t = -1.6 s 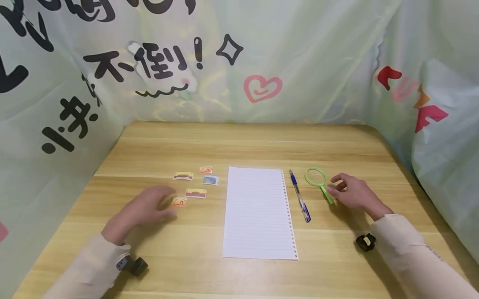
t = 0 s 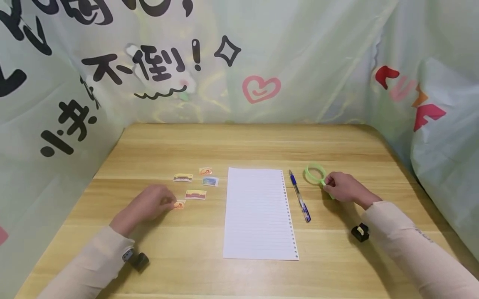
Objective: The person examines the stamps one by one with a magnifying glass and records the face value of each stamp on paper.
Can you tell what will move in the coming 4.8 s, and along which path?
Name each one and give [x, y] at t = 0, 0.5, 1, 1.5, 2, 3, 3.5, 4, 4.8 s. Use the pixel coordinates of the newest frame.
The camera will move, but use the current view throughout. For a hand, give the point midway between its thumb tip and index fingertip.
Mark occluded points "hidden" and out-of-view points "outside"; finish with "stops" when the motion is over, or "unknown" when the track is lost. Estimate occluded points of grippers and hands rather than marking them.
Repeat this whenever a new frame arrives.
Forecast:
green magnifying glass: [320, 179] [310, 169] [291, 169] [273, 168] [253, 173] [216, 188] [200, 197] [189, 204] [188, 205]
right hand: [330, 189] [320, 178] [302, 175] [282, 175] [263, 181] [227, 196] [214, 203] [202, 211] [202, 213]

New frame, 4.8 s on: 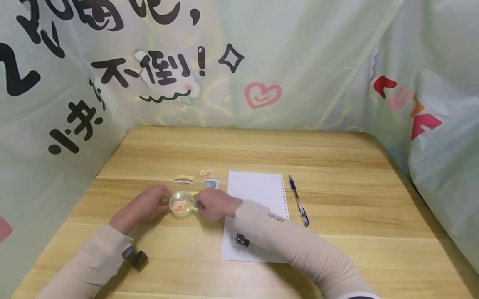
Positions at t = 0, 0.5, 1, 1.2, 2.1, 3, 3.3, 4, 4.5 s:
green magnifying glass: [189, 206] [201, 199] [227, 184] [245, 179] [309, 179] [328, 187] stops
left hand: [175, 207] [176, 207] [186, 202] [199, 196] [239, 197] [243, 202] stops
right hand: [203, 214] [216, 205] [236, 192] [252, 187] [315, 188] [335, 198] [335, 199] [320, 189] [302, 187]

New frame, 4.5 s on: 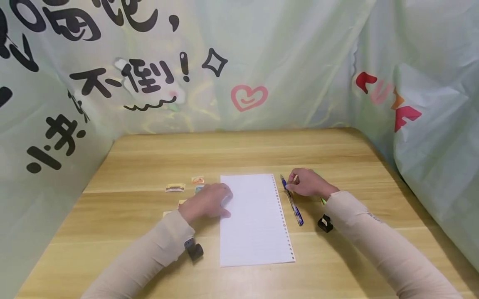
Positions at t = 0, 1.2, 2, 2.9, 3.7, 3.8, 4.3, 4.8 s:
blue ballpoint pen: [292, 200] [290, 194] [290, 175] [276, 169] [253, 173] [251, 173] [243, 174] [242, 174]
right hand: [293, 186] [289, 182] [279, 175] [259, 170] [241, 178] [239, 178] [234, 180] [233, 179]

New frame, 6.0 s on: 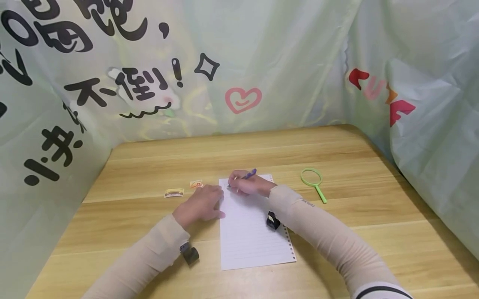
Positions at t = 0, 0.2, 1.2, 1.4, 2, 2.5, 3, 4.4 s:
blue ballpoint pen: [242, 179] [244, 178] [247, 179] [249, 177] [248, 179] [252, 178] [262, 177] [293, 194]
right hand: [233, 184] [235, 182] [237, 185] [239, 183] [239, 183] [242, 182] [252, 179] [290, 181]

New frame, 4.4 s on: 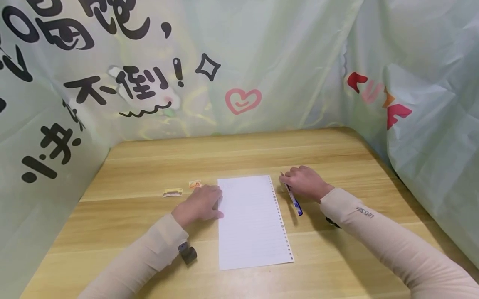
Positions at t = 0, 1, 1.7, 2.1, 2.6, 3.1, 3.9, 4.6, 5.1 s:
green magnifying glass: [313, 185] [313, 185] [313, 185] [313, 185] [313, 185] [313, 185] [313, 185] [309, 178] [293, 174]
left hand: [223, 213] [223, 212] [224, 212] [222, 200] [205, 197] [190, 209] stops
right hand: [289, 182] [290, 187] [291, 187] [296, 182] [311, 180] [323, 189] [321, 194] [315, 187] [299, 182]

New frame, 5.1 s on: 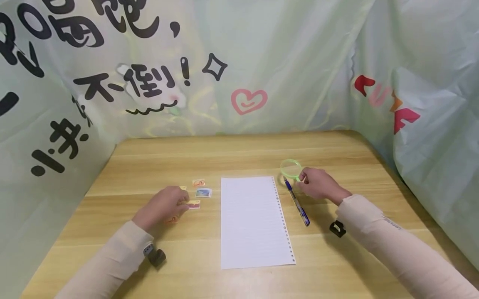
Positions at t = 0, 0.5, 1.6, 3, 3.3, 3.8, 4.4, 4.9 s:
green magnifying glass: [297, 175] [274, 175] [236, 186] [205, 204] [205, 206] [211, 198] [241, 182] [265, 175]
right hand: [303, 184] [280, 183] [243, 194] [216, 214] [216, 215] [221, 206] [248, 190] [273, 183]

